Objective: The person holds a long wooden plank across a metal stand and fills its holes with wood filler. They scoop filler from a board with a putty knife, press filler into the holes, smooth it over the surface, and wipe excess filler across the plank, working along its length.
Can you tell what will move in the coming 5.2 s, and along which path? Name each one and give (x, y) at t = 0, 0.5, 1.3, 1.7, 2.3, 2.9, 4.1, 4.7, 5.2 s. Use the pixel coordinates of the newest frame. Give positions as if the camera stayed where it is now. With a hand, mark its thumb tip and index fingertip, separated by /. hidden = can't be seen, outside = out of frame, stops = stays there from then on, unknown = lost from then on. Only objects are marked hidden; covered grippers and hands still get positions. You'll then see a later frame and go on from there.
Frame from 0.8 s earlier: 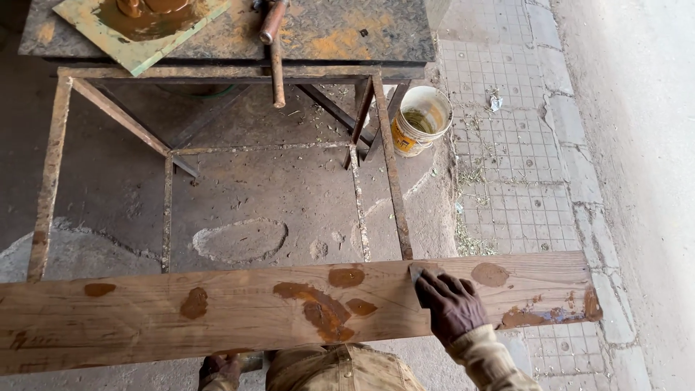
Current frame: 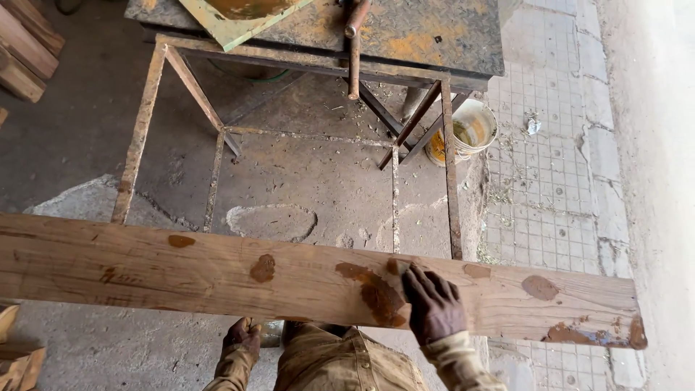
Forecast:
dark filler-stained putty blade: (409, 278) (409, 265) (408, 265) (446, 293) (423, 297) (354, 312) (411, 323) (385, 306) (369, 298)
right hand: (417, 291)/(409, 267) (423, 285)/(415, 268) (420, 284)/(407, 269) (456, 307)/(450, 289) (429, 320)/(424, 299) (375, 330)/(363, 306) (414, 339)/(407, 314) (394, 329)/(390, 306) (377, 312)/(373, 288)

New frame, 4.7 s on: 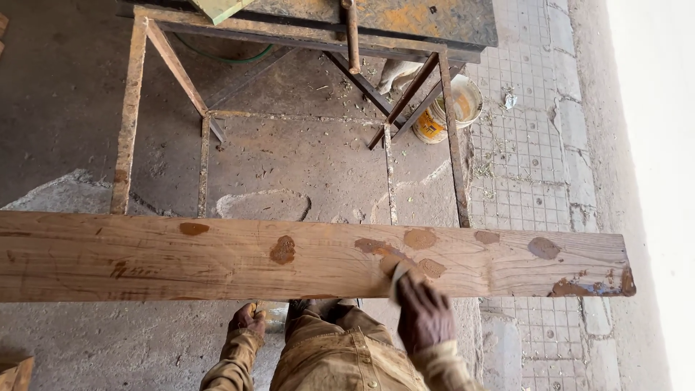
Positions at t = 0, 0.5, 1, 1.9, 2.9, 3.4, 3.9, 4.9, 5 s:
shiny steel putty blade: (275, 318) (274, 315) (270, 322) (265, 318) (255, 345) hidden hidden (173, 353) (172, 354)
dark filler-stained putty blade: (399, 279) (384, 272) (371, 275) (345, 288) (399, 272) (409, 261) (410, 257) (297, 253) (281, 256)
left hand: (261, 311)/(250, 306) (264, 310)/(253, 308) (256, 315)/(249, 315) (253, 313)/(247, 313) (245, 342)/(231, 342) unknown
right hand: (410, 301)/(403, 279) (393, 286)/(387, 262) (379, 280)/(370, 261) (352, 299)/(343, 276) (414, 274)/(402, 264) (422, 268)/(411, 253) (415, 263)/(410, 255) (307, 263)/(304, 250) (294, 272)/(286, 252)

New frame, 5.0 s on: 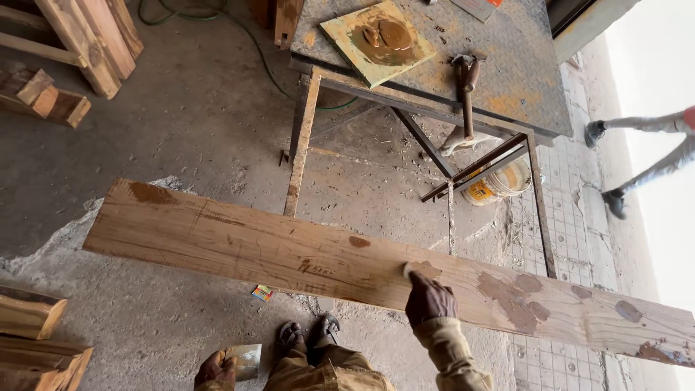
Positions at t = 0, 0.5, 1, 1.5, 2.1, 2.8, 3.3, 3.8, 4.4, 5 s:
shiny steel putty blade: (244, 362) (246, 354) (247, 358) (253, 370) (190, 358) (118, 319) (134, 318) (130, 323) (133, 311) (138, 327)
dark filler-stained putty blade: (410, 272) (426, 285) (356, 253) (342, 264) (307, 228) (190, 207) (208, 205) (180, 202) (192, 213) (213, 224)
left hand: (234, 358)/(228, 360) (234, 350)/(229, 351) (236, 357)/(228, 361) (237, 367)/(229, 370) (173, 358)/(170, 359) (99, 318)/(99, 319) (119, 317)/(120, 320) (117, 318)/(115, 324) (116, 309)/(116, 309) (127, 322)/(124, 326)
right hand: (426, 286)/(412, 270) (431, 295)/(419, 281) (363, 270)/(351, 249) (351, 269)/(340, 261) (321, 231)/(312, 231) (190, 219)/(184, 197) (198, 210)/(200, 201) (182, 211)/(176, 192) (197, 226)/(196, 212) (222, 240)/(212, 216)

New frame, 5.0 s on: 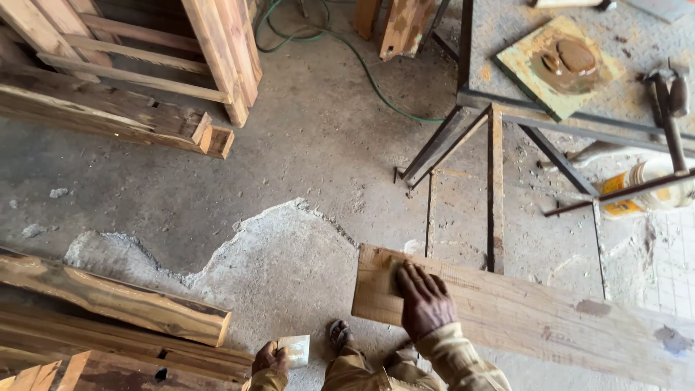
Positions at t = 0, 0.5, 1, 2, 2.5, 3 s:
shiny steel putty blade: (293, 351) (348, 359) (421, 371) outside outside outside
dark filler-stained putty blade: (404, 277) (415, 317) outside outside outside outside
right hand: (415, 294)/(402, 268) (422, 329)/(413, 304) outside outside outside outside

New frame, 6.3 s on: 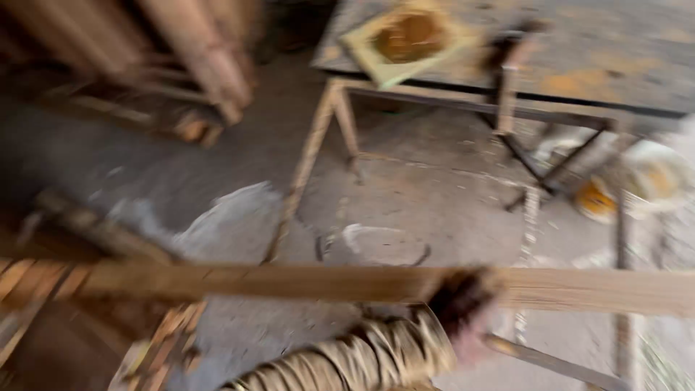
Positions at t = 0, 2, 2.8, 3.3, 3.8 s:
long wooden plank: (402, 286) (336, 296) (327, 258) (318, 224) (345, 222)
shiny steel putty blade: hidden (366, 262) (337, 262) (329, 268) (239, 286)
dark filler-stained putty blade: hidden (376, 266) (335, 288) (333, 292) (272, 311)

